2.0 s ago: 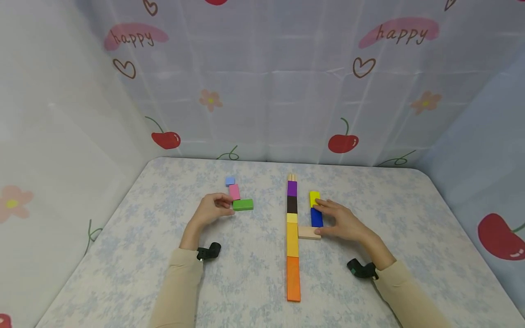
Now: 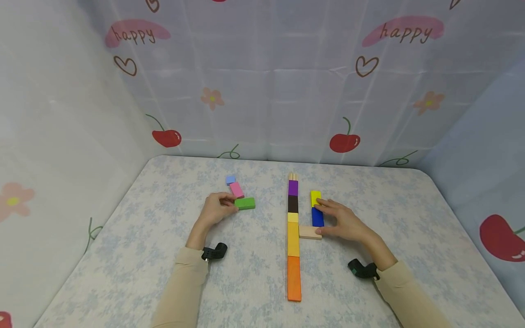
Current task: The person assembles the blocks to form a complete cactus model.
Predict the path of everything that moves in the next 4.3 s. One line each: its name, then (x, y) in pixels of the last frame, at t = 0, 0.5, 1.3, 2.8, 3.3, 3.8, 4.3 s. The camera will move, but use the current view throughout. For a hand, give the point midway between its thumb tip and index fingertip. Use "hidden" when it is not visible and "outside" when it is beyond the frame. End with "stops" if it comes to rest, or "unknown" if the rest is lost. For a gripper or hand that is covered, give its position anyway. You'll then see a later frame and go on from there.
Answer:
green rectangular block: (245, 203) (249, 200) (269, 201) (278, 212) stops
left hand: (239, 204) (245, 201) (264, 201) (272, 211) (272, 211) (266, 204) (240, 189)

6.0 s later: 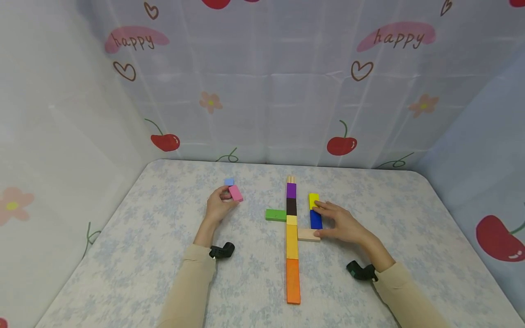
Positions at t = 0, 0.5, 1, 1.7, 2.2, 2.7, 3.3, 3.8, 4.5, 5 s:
pink rectangular block: (235, 193) (236, 194) (236, 195) (251, 193) (266, 195) (268, 198) stops
left hand: (235, 194) (235, 194) (235, 195) (250, 192) (265, 194) (267, 197) stops

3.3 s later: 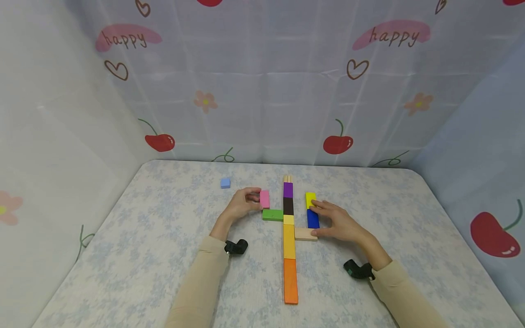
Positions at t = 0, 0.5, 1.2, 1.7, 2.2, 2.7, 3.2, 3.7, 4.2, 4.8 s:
left hand: (264, 198) (264, 199) (265, 200) (265, 200) (262, 197) (232, 176) (226, 180) stops

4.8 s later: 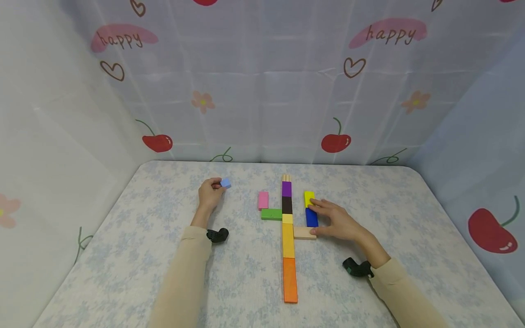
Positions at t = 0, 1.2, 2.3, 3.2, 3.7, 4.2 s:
small light blue block: (226, 183) (255, 180) (264, 186) (264, 187) (264, 187) hidden
left hand: (225, 183) (255, 180) (264, 186) stops

